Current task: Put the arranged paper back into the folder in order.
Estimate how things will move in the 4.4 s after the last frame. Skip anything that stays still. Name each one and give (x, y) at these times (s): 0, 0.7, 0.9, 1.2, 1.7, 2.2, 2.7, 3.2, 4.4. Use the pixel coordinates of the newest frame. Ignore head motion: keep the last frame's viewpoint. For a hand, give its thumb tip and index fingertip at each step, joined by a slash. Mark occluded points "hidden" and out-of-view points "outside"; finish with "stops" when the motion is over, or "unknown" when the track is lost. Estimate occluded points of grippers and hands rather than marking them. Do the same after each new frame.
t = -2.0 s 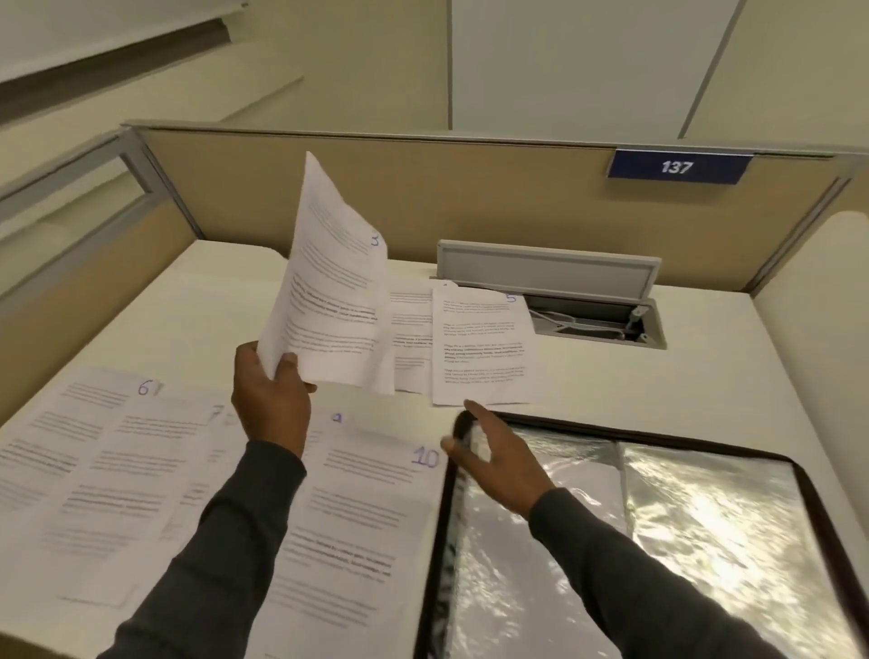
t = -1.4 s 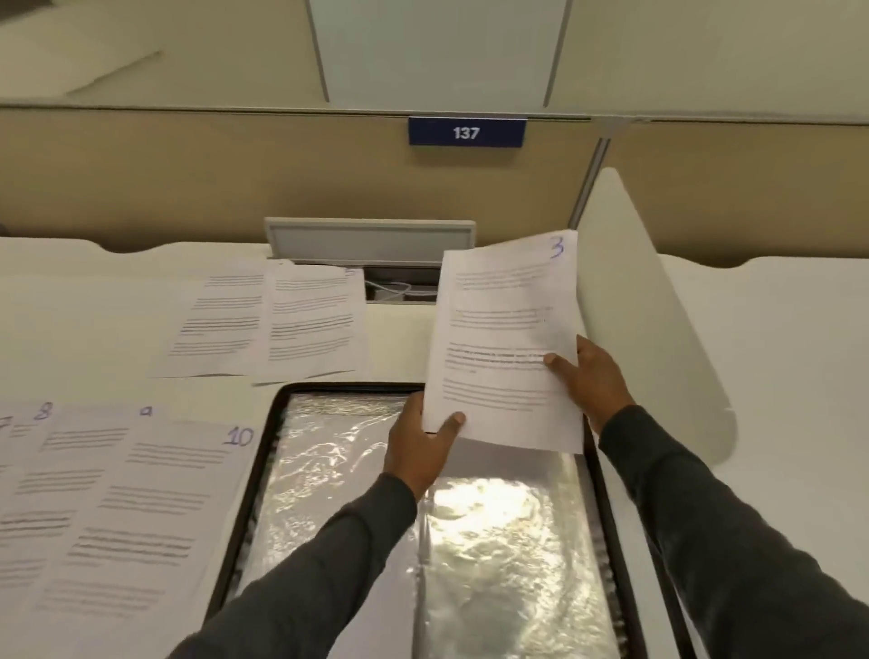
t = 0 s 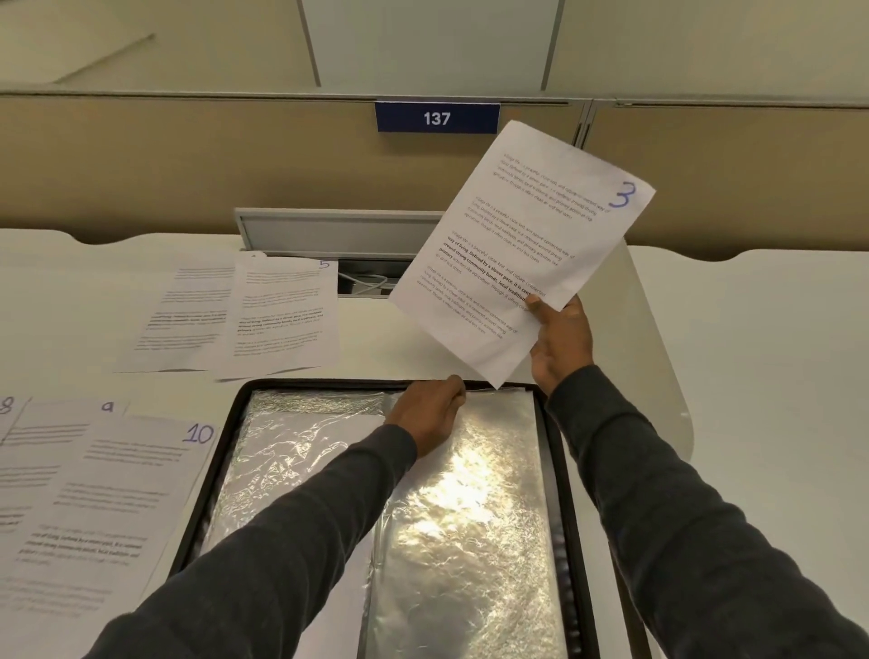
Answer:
printed sheet numbered 3: (516, 249) (488, 304) (489, 316) (481, 334) (462, 376) (450, 383) (457, 382) (461, 400) (462, 530)
left hand: (458, 394)/(457, 398) (456, 388)/(455, 391) (451, 404)/(443, 393) (412, 393)/(413, 391) (426, 394)/(423, 389) (476, 302)/(469, 267) (488, 286)/(480, 291) (492, 304)/(491, 309) (496, 391)/(493, 394)
right hand: (523, 300)/(538, 276) (512, 336)/(514, 317) (512, 346)/(514, 327) (507, 352)/(504, 330) (488, 382)/(487, 372) (483, 387)/(481, 386) (516, 422)/(506, 416) (525, 384)/(511, 383) (515, 383)/(500, 389)

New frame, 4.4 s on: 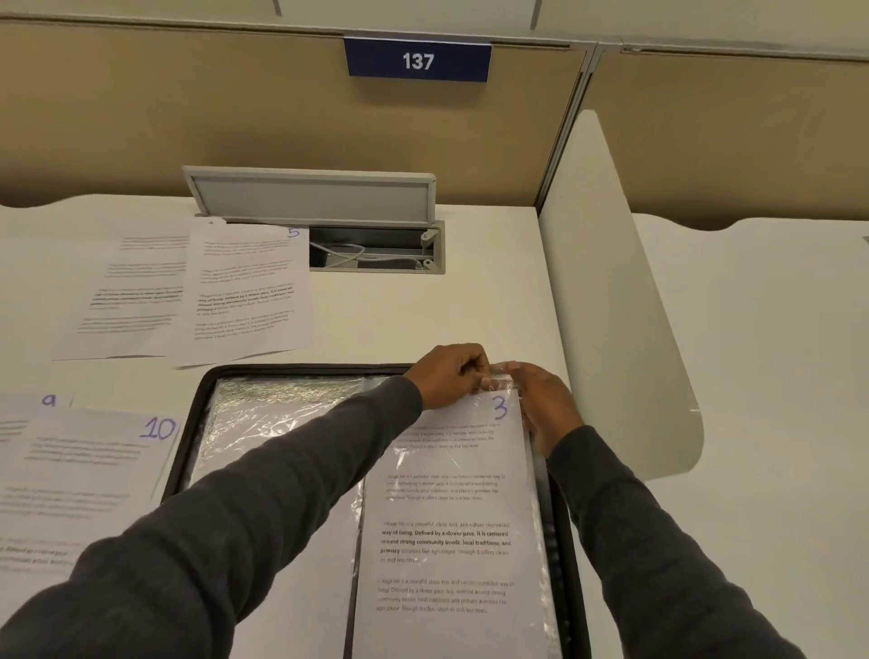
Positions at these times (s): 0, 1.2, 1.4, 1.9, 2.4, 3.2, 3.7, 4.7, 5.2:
printed sheet numbered 3: (451, 523) (255, 539) (263, 514) stops
printed sheet numbered 4: (132, 289) (132, 289) (132, 289) (132, 289) (132, 289) outside (303, 260) (516, 188) (456, 178)
clear plastic folder sleeve: (451, 523) (239, 534) (251, 528) (260, 478) stops
clear plastic folder sleeve: hidden (444, 488) (444, 488) (444, 488) (444, 488) (444, 488) (444, 488) (455, 510) (456, 516)
left hand: (486, 378)/(483, 381) (210, 471)/(207, 475) (209, 471)/(179, 482) (108, 344)/(63, 349) (120, 335)/(71, 330) outside (240, 366)/(238, 349) (433, 379)/(438, 383) (445, 386)/(447, 386)
right hand: (507, 369)/(491, 376) (195, 565)/(237, 482) (210, 574)/(257, 503) (137, 444)/(184, 383) (123, 402)/(188, 355) (60, 339)/(149, 319) (343, 292)/(347, 279) (552, 239)/(546, 231) (489, 260)/(488, 243)

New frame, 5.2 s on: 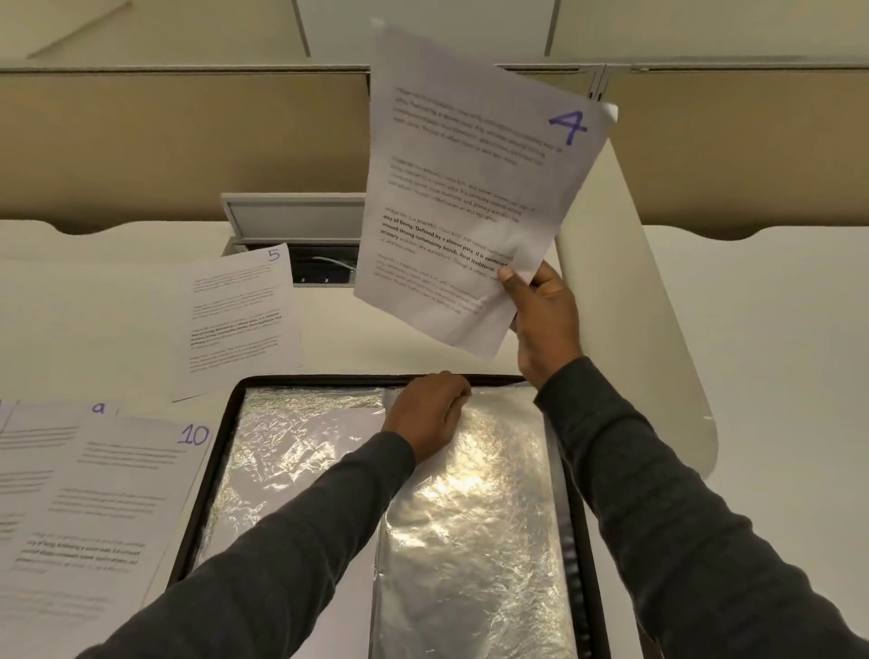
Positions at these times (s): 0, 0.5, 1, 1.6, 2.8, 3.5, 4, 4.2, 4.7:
printed sheet numbered 4: (468, 197) (495, 235) (494, 258) (498, 256) (467, 342) (465, 374) (463, 403) (465, 439) (474, 498)
left hand: (461, 395)/(463, 395) (466, 401)/(463, 401) (469, 396)/(463, 397) (482, 393)/(480, 390) (418, 390)/(423, 386) (496, 381)/(490, 373) (480, 306)/(480, 306) (477, 334)/(477, 334) (506, 380)/(492, 374)
right hand: (500, 273)/(499, 256) (508, 303)/(511, 287) (508, 322)/(509, 312) (515, 316)/(516, 303) (502, 343)/(496, 336) (499, 378)/(503, 387) (509, 400)/(505, 389) (520, 396)/(513, 387) (523, 386)/(514, 379)

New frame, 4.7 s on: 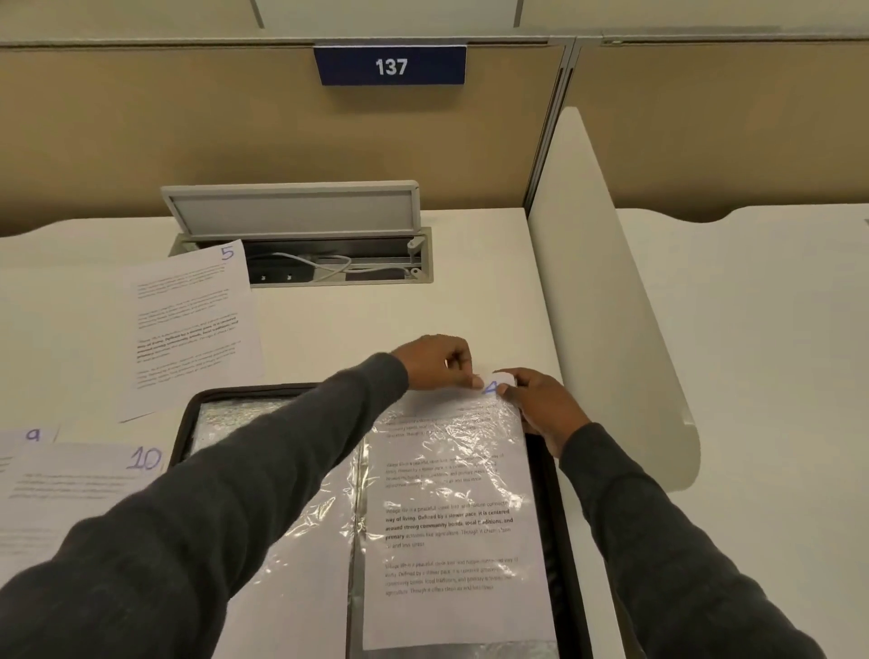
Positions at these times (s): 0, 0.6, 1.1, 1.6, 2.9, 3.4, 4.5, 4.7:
printed sheet numbered 4: (452, 507) (455, 540) (424, 546) (267, 566) (303, 600) stops
printed sheet numbered 5: (190, 327) (190, 327) (190, 327) (190, 327) (186, 319) (281, 308) (526, 239) (516, 224)
clear plastic folder sleeve: (452, 523) (453, 549) (406, 570) (226, 573) (231, 527) stops
clear plastic folder sleeve: hidden hidden (493, 533) (493, 533) (493, 533) (493, 533) (459, 530) (455, 530)
left hand: (481, 383)/(466, 376) (460, 392)/(462, 401) (391, 405)/(367, 412) (197, 482)/(184, 502) (118, 362)/(120, 355) (188, 398)/(183, 384) (419, 403)/(421, 401) (413, 402)/(416, 405)
right hand: (499, 388)/(489, 380) (498, 428)/(495, 437) (439, 438)/(412, 443) (195, 574)/(233, 489) (177, 551)/(227, 486) (363, 353)/(350, 367) (556, 283)/(557, 272) (535, 276)/(541, 264)

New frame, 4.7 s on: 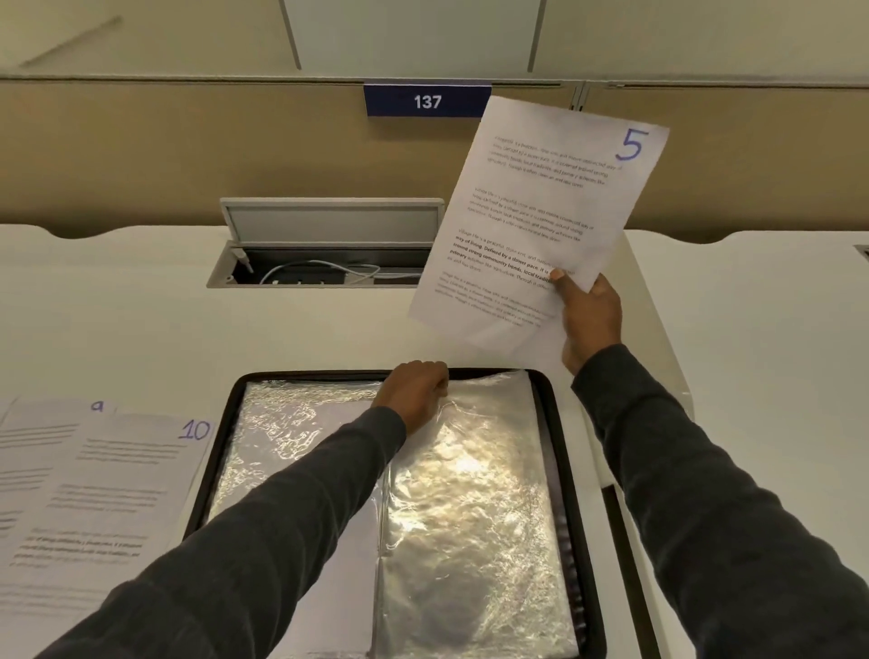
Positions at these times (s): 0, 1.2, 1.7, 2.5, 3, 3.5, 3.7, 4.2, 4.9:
printed sheet numbered 5: (534, 231) (491, 294) (466, 323) (452, 377) (462, 477) (464, 499) (467, 511) (437, 513) (287, 528)
clear plastic folder sleeve: (472, 510) (471, 512) (471, 512) (465, 508) (465, 503) (468, 511) (467, 510) (432, 514) (268, 524)
left hand: (439, 386)/(441, 388) (454, 385)/(454, 379) (431, 383)/(433, 382) (461, 282)/(460, 285) (477, 369)/(481, 374) (478, 380)/(475, 382) (470, 373)/(473, 380) (425, 377)/(397, 393) (230, 479)/(208, 490)
right hand: (551, 270)/(557, 260) (511, 321)/(513, 304) (492, 335)/(492, 321) (471, 366)/(469, 360) (503, 386)/(493, 367) (502, 385)/(498, 378) (505, 419)/(505, 421) (465, 429)/(447, 441) (247, 566)/(264, 489)

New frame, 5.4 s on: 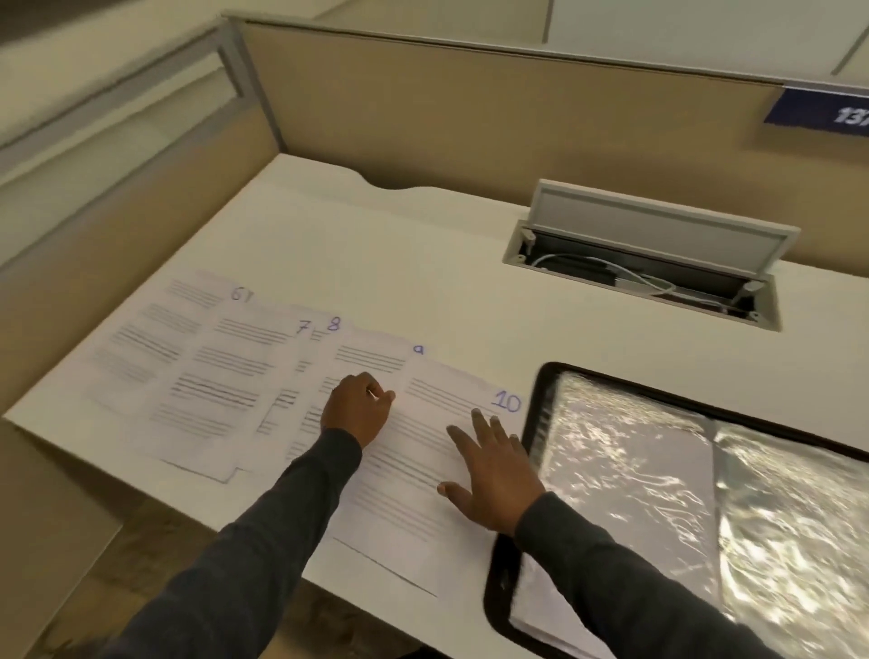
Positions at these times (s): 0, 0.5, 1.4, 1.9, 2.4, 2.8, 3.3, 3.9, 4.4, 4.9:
printed sheet numbered 6: (156, 340) (156, 340) (154, 333) (148, 327) (142, 282) (471, 354) (812, 309) outside outside outside
clear plastic folder sleeve: (801, 557) (801, 557) (801, 557) (801, 557) (801, 557) (801, 557) (801, 557) outside outside outside
left hand: (392, 394)/(379, 403) (232, 376)/(202, 364) (149, 360)/(74, 357) (80, 346)/(36, 317) (52, 254)/(20, 221) (475, 418)/(456, 384) (802, 513)/(782, 469) (823, 460)/(813, 457) (851, 477)/(842, 468) (858, 481)/(863, 473)
right hand: (439, 481)/(451, 419) (303, 432)/(310, 380) (257, 435)/(249, 387) (259, 434)/(251, 386) (223, 306)/(219, 342) (504, 345)/(497, 333) outside outside outside outside

